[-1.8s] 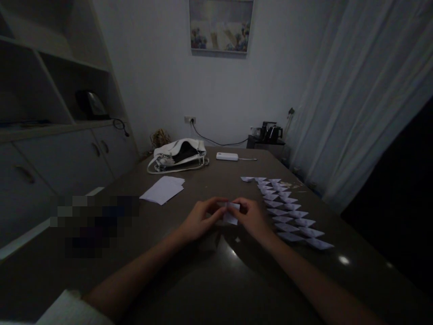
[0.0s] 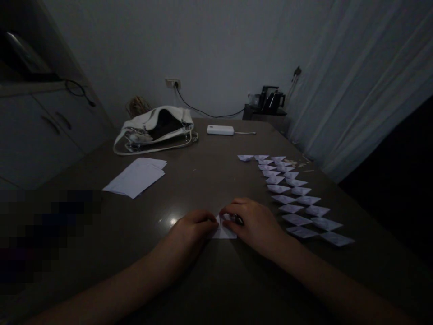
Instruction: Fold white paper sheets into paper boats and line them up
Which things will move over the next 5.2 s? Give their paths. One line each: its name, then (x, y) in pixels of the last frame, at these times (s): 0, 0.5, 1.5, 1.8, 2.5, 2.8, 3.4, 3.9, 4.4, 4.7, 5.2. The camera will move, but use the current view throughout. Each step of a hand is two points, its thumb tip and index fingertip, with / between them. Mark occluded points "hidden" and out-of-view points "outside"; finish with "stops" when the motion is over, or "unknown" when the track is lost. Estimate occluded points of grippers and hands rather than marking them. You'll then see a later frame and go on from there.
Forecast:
left hand: (210, 228)/(222, 229) (208, 229)/(221, 229) (209, 230)/(221, 232) (210, 229)/(223, 232) (211, 228)/(219, 232) (213, 221)/(220, 221) (210, 223)/(207, 226) (213, 230)/(220, 229) (214, 239)/(222, 233) (212, 238)/(221, 234) (210, 239)/(223, 237)
right hand: (227, 223)/(220, 217) (227, 223)/(223, 214) (227, 221)/(219, 219) (225, 221)/(221, 220) (223, 221)/(222, 218) (223, 222)/(223, 211) (224, 222)/(226, 213) (224, 220)/(230, 209) (225, 217)/(224, 217) (228, 227)/(226, 231) (226, 232)/(222, 235)

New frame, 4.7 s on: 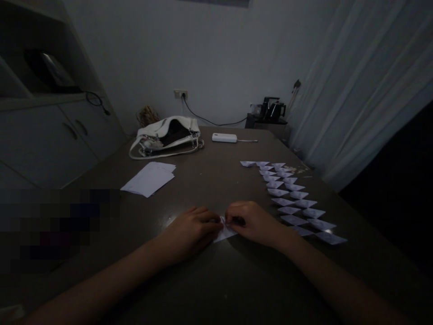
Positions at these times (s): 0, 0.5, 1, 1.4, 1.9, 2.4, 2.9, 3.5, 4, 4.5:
left hand: (218, 232)/(226, 230) (215, 233)/(227, 232) (216, 233)/(228, 232) (216, 233)/(227, 233) (217, 234)/(228, 232) (214, 235)/(229, 232) (215, 233)/(227, 232) (213, 234)/(228, 232) (217, 230)/(215, 230) (219, 232)/(215, 235)
right hand: (232, 224)/(229, 228) (229, 228)/(226, 231) (228, 227)/(226, 231) (228, 229)/(226, 232) (228, 228)/(226, 232) (229, 225)/(226, 230) (229, 215)/(228, 221) (234, 226)/(229, 222) (228, 227)/(224, 231) (228, 226)/(224, 229)

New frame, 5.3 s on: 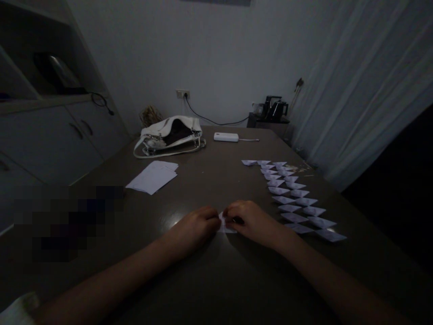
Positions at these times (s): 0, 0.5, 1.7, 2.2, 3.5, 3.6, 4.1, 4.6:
left hand: (217, 227)/(218, 230) (218, 227)/(222, 227) (223, 210)/(223, 213) (217, 217)/(216, 220) (218, 233)/(219, 229) (218, 234)/(218, 229) (217, 228)/(220, 229) (217, 221)/(219, 220)

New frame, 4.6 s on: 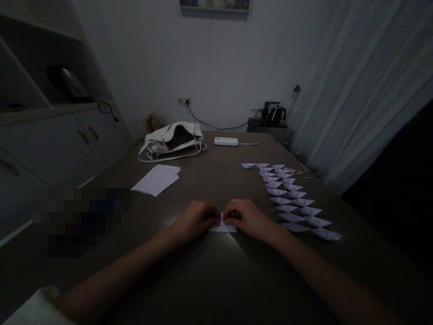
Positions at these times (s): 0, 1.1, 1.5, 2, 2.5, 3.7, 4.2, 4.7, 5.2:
folded white paper: (223, 225) (222, 224) (224, 224) (224, 231) (223, 210) (222, 209) (221, 216) (225, 211) (237, 196)
left hand: (218, 221)/(219, 220) (210, 222)/(208, 219) (220, 222)/(215, 219) (218, 227)/(218, 222) (219, 209)/(223, 205) (220, 209)/(222, 219) (222, 209)/(221, 226) (222, 209)/(222, 228) (213, 198)/(218, 211)
right hand: (227, 222)/(225, 221) (250, 222)/(240, 229) (248, 223)/(238, 230) (228, 229)/(225, 218) (225, 211)/(223, 195) (224, 205)/(221, 206) (222, 207)/(223, 214) (227, 199)/(230, 208) (245, 183)/(247, 192)

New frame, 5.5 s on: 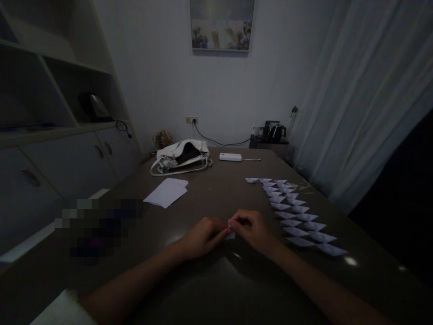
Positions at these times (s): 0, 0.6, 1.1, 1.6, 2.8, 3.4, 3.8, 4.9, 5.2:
folded white paper: (230, 230) (231, 226) (228, 213) (230, 216) (233, 221) (232, 226) (224, 214) (228, 218) (227, 220)
left hand: (231, 230)/(224, 243) (228, 226)/(226, 239) (223, 224)/(224, 228) (228, 227)/(227, 237) (229, 231)/(229, 233) (229, 227)/(232, 220) (223, 210)/(221, 215) (228, 219)/(221, 221) (223, 219)/(226, 217)
right hand: (229, 220)/(230, 228) (235, 211)/(238, 220) (235, 210)/(242, 218) (226, 223)/(232, 226) (229, 219)/(233, 215) (231, 226)/(229, 213) (233, 213)/(234, 211) (230, 215)/(229, 218) (227, 218)/(227, 222)

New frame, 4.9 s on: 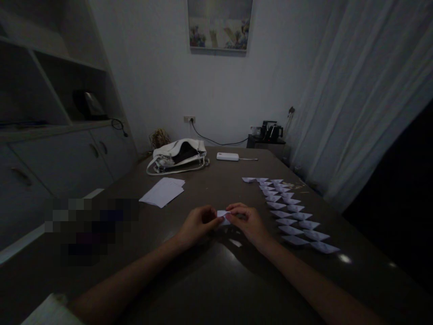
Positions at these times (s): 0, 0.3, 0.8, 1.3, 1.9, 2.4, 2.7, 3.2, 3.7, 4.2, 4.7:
folded white paper: (224, 218) (223, 220) (225, 220) (225, 218) (225, 214) (222, 223) (222, 225) (221, 228) (221, 227) (221, 229) (221, 222)
left hand: (224, 219)/(217, 221) (219, 218)/(222, 217) (220, 221)/(222, 221) (222, 214)/(225, 211) (224, 221)/(223, 213) (226, 224)/(221, 224) (224, 219)/(220, 225) (224, 222)/(220, 228) (225, 220)/(224, 223) (226, 223)/(224, 226) (222, 217)/(221, 219)
right hand: (226, 215)/(225, 218) (223, 217)/(223, 221) (224, 219)/(223, 218) (228, 214)/(224, 213) (232, 212)/(231, 209) (222, 223)/(222, 218) (225, 221)/(224, 221) (224, 223)/(224, 226) (226, 222)/(225, 223) (225, 222)/(225, 224) (224, 216)/(225, 217)

